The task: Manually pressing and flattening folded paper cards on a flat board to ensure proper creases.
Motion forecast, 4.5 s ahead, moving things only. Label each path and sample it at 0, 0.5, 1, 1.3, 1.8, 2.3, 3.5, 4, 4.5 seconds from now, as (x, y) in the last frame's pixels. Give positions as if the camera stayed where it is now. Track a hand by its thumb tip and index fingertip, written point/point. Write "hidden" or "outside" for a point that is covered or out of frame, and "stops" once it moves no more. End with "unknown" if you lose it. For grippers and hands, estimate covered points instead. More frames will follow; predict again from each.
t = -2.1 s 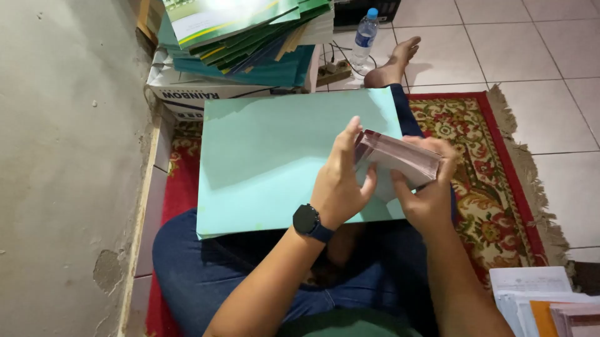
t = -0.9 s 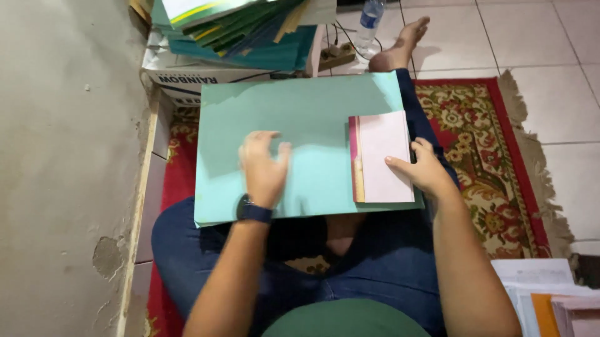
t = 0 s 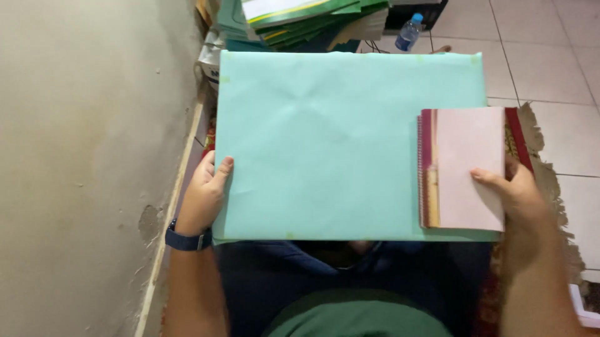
mint green board: (352, 145) (354, 182) (349, 189) (342, 204) (332, 208) (327, 207) (312, 201) (300, 207) (300, 207)
stack of folded pink cards: (461, 168) (458, 202) (446, 196) (436, 200) (421, 196) (420, 199) (392, 207) (388, 204) (370, 204)
left hand: (230, 160)/(238, 156) (237, 189)/(246, 187) (244, 207)/(252, 202) (248, 225)/(253, 215) (247, 236)/(251, 232) (239, 239)/(242, 237) (217, 208)/(220, 212) (293, 250)/(284, 226) (345, 250)/(341, 251)
right hand: (474, 178)/(492, 162) (474, 205)/(483, 194) (461, 197)/(461, 184) (450, 200)/(448, 188) (435, 196)/(433, 180) (436, 202)/(435, 183) (399, 207)/(406, 198) (399, 205)/(416, 192) (384, 203)/(388, 185)

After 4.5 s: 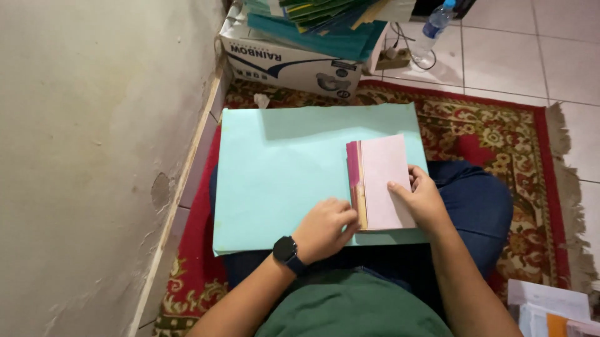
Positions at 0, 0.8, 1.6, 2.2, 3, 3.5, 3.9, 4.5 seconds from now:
pink and gold folded card: hidden (392, 181) (354, 181) (324, 193) (309, 187) (309, 184) (303, 181) (305, 181)
left hand: (355, 225)/(351, 225) (358, 227)/(369, 193) (322, 187)/(339, 192) (309, 199)/(317, 195) (271, 191)/(262, 174) (270, 191)/(271, 175) (299, 192)/(294, 173) (304, 193)/(298, 168)
right hand: (393, 186)/(398, 169) (400, 186)/(417, 159) (377, 181)/(383, 176) (328, 226)/(345, 182) (330, 207)/(328, 191) (316, 218)/(311, 196) (314, 216)/(308, 186) (310, 196)/(310, 166)

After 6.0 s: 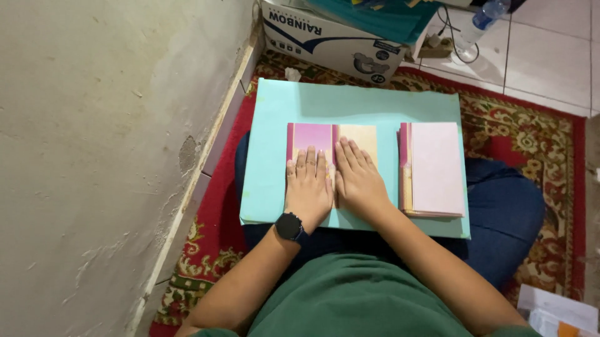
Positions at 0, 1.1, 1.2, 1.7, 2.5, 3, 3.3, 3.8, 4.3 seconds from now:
pink and gold folded card: (432, 168) (432, 168) (432, 168) (432, 168) (431, 164) (430, 167) (445, 158) (360, 146) (334, 160)
left hand: (329, 180)/(322, 154) (332, 188)/(332, 161) (333, 175)/(333, 148) (340, 155)/(336, 130) (340, 158)/(333, 130) (338, 159)/(333, 130) (357, 178)/(367, 149) (306, 157)/(296, 135) (325, 199)/(297, 152)
right hand: (338, 175)/(337, 144) (336, 171)/(341, 143) (340, 180)/(344, 152) (341, 184)/(347, 154) (394, 193)/(423, 160) (434, 183)/(443, 151) (497, 175)/(513, 130) (404, 174)/(398, 151) (361, 191)/(361, 166)

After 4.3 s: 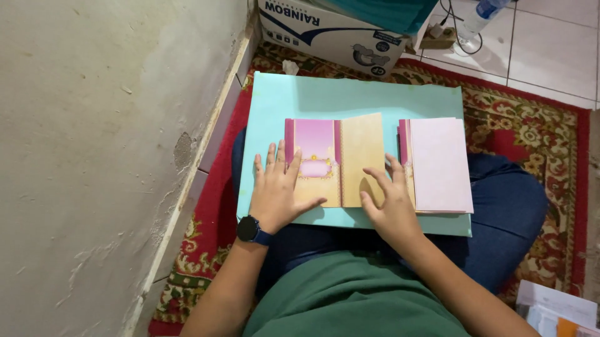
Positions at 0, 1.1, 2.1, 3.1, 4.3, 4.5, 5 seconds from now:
left hand: (326, 201)/(298, 153) (324, 211)/(302, 155) (327, 169)/(305, 151) (322, 170)/(316, 145) (341, 166)/(338, 139) (334, 150)/(326, 125) (337, 158)/(333, 132)
right hand: (363, 194)/(364, 168) (352, 211)/(362, 176) (345, 192)/(339, 172) (335, 165)/(332, 134) (342, 166)/(343, 142) (348, 171)/(346, 141) (350, 170)/(347, 143)

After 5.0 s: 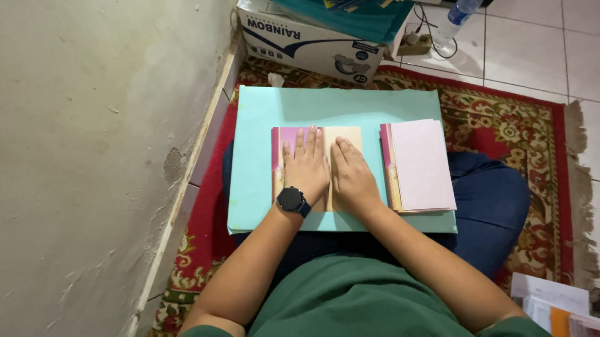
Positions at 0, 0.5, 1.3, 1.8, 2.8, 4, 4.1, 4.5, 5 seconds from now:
pink and gold folded card: (418, 165) (418, 165) (418, 165) (418, 165) (423, 153) (327, 161) (328, 161) (324, 161) (323, 162)
left hand: (325, 159)/(320, 133) (325, 153)/(321, 127) (334, 163)/(328, 137) (328, 156)/(330, 136) (336, 158)/(337, 158) (303, 176)/(288, 148) (306, 177)/(289, 147) stops
right hand: (338, 169)/(333, 143) (337, 191)/(332, 162) (341, 186)/(337, 155) (380, 181)/(376, 162) (449, 173)/(451, 174) (371, 183)/(380, 149) (368, 182)/(377, 148) (359, 187)/(374, 150) (362, 189)/(373, 154)

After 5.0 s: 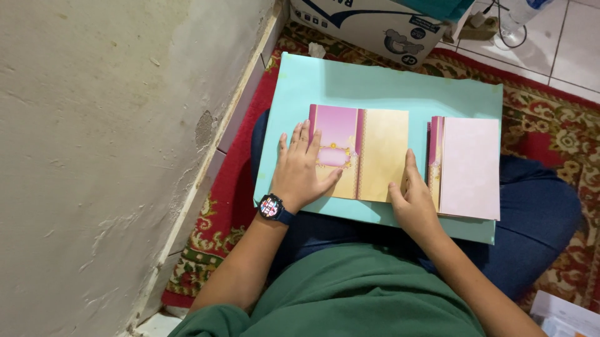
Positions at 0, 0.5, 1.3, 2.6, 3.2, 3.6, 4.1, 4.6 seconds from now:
left hand: (341, 169)/(319, 132) (341, 174)/(318, 133) (340, 171)/(318, 134) (356, 145)/(360, 119) (350, 144)/(352, 115) (350, 145)/(358, 118) (363, 176)/(366, 148) (369, 126)/(363, 98)
right hand: (394, 187)/(410, 152) (355, 170)/(351, 143) (375, 174)/(370, 139) (376, 177)/(377, 140) (358, 154)/(360, 124) (362, 153)/(375, 124) (366, 174)/(384, 145) (366, 174)/(383, 146)

